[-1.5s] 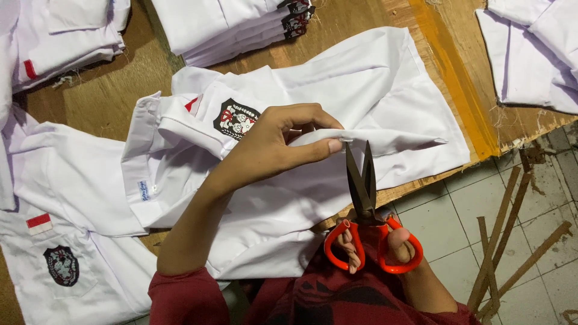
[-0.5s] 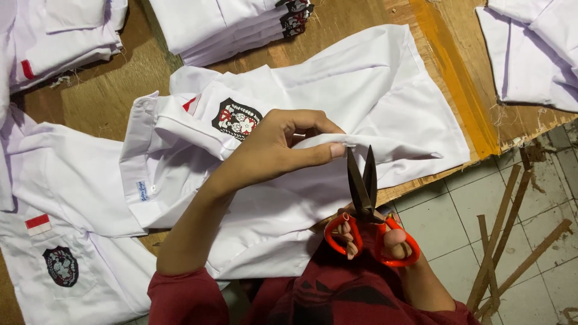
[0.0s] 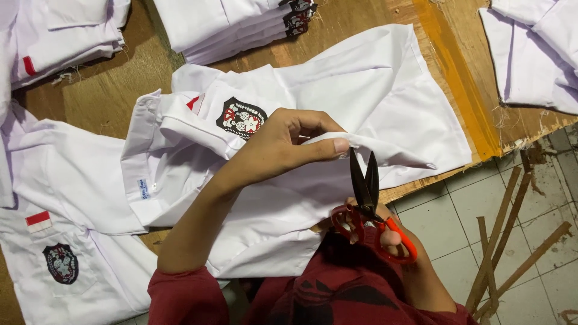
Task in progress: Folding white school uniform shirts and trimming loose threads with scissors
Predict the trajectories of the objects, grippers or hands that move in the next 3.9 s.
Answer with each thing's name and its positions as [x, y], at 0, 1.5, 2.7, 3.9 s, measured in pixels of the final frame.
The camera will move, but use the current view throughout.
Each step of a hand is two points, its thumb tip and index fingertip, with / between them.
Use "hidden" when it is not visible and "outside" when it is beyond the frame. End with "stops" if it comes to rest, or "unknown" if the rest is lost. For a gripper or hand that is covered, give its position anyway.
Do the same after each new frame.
red-handled scissors: [368, 213] [364, 207] [387, 180] [397, 160]
left hand: [346, 147]/[347, 151] [350, 154]/[353, 145] [342, 133]/[343, 112] [348, 150]/[350, 87]
right hand: [403, 234]/[350, 230] [385, 229]/[340, 221] [367, 223]/[390, 167] [384, 186]/[418, 151]

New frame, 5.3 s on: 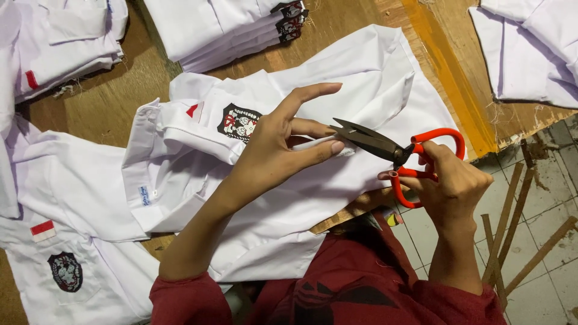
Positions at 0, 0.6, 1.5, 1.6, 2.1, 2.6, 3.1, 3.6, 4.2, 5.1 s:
red-handled scissors: [401, 156] [457, 88] [452, 69] [452, 69] [452, 69] [447, 64] [454, 54] stops
white school uniform shirt: [296, 174] [299, 156] [294, 161] [293, 159] [287, 162] [275, 160] [282, 152] [286, 149] [296, 149] [289, 151]
left hand: [343, 149]/[338, 90] [317, 109]/[324, 106] [291, 98]/[306, 86] [287, 96]/[301, 84] [261, 77]/[275, 59] [343, 148]/[358, 131] [307, 180]/[315, 164] [137, 152]/[137, 141] [162, 211]/[194, 191] [222, 128]/[230, 106]
right hand: [386, 179]/[424, 148] [444, 102]/[471, 96] [362, 120]/[364, 86] [346, 114]/[354, 79] [335, 133]/[334, 124] [418, 83]/[455, 56] [404, 87]/[413, 87] [420, 69]/[426, 65] [414, 67]/[425, 57] [270, 146]/[269, 143]

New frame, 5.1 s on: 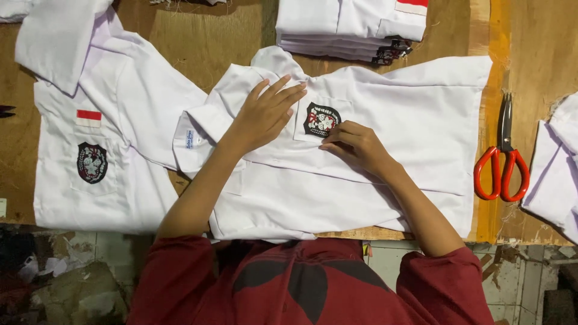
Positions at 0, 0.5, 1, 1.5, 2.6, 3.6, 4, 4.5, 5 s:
left hand: [291, 109]/[306, 94] [291, 107]/[299, 86] [289, 108]/[289, 108] [293, 106]/[294, 104] [296, 131]/[291, 131] [296, 123]/[284, 121] [299, 126]/[288, 127] [302, 129]/[290, 131] [303, 129]/[290, 130]
right hand: [323, 147]/[323, 143] [341, 122]/[336, 127] [324, 149]/[329, 147] [329, 143]/[347, 154] [334, 134]/[343, 148] [309, 129]/[302, 115] [318, 147]/[318, 145] [302, 145]/[305, 141] [304, 140]/[303, 137]

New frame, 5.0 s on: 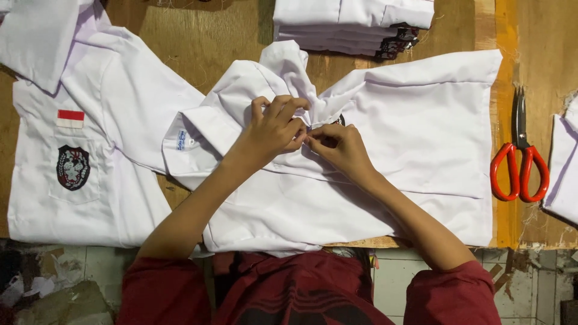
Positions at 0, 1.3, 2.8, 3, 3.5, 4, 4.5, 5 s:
left hand: [305, 129]/[291, 130] [308, 143]/[296, 135] [309, 137]/[304, 137] [308, 135]/[303, 136] [309, 135]/[304, 136] [309, 136]/[303, 135] [308, 129]/[301, 129] [308, 129]/[301, 130]
right hand: [306, 142]/[305, 138] [310, 138]/[313, 137] [323, 141]/[321, 128] [321, 142]/[322, 132] [337, 135]/[331, 128] [306, 144]/[309, 139] [310, 135]/[313, 138] [310, 135]/[311, 134]

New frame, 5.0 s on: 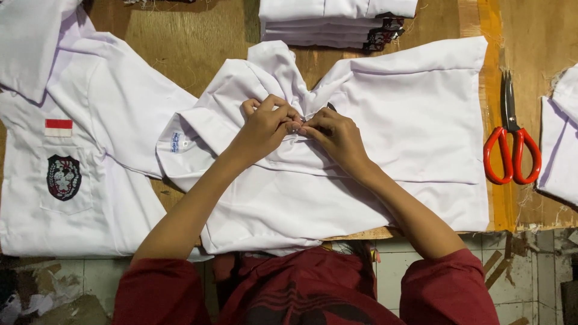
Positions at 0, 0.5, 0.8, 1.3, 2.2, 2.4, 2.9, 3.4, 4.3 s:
left hand: [300, 123]/[294, 125] [296, 113]/[296, 119] [299, 133]/[297, 124] [302, 137]/[299, 127] [299, 132]/[296, 129] [299, 133]/[296, 130] [298, 131]/[296, 128] [297, 129]/[297, 127] [303, 130]/[302, 127]
right hand: [303, 130]/[304, 128] [301, 126]/[304, 126] [301, 126]/[305, 127] [304, 128]/[307, 130] [305, 157]/[305, 146] [306, 157]/[307, 149] [310, 158]/[304, 144] [307, 158]/[301, 146] [473, 144]/[471, 133]

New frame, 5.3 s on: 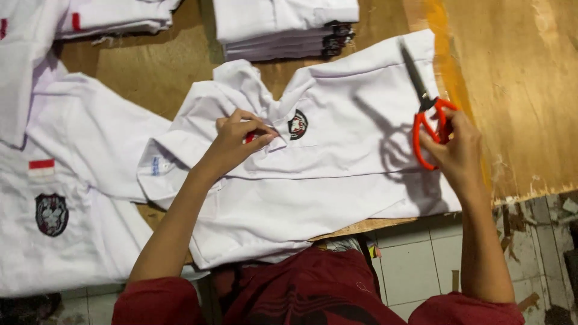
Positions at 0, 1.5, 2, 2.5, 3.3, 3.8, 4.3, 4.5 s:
red-handled scissors: [427, 106] [324, 160] [322, 158] [323, 159] [469, 147] [476, 147] [484, 156] [484, 156]
white school uniform shirt: [303, 158] [296, 154] [296, 154] [295, 154] [305, 155] [313, 158] [318, 158] [318, 158]
left hand: [272, 139]/[275, 137] [271, 138]/[270, 136] [270, 139]/[269, 137] [270, 135]/[268, 134] [275, 150]/[271, 151] [284, 141]/[282, 145] [404, 175]/[423, 165] [375, 188]/[403, 160]
right hand: [422, 130]/[436, 119] [332, 178]/[339, 155] [335, 175]/[335, 154] [337, 175]/[339, 153] [464, 161]/[479, 154] [471, 162]/[491, 153] [416, 152]/[390, 145] [435, 175]/[439, 149]

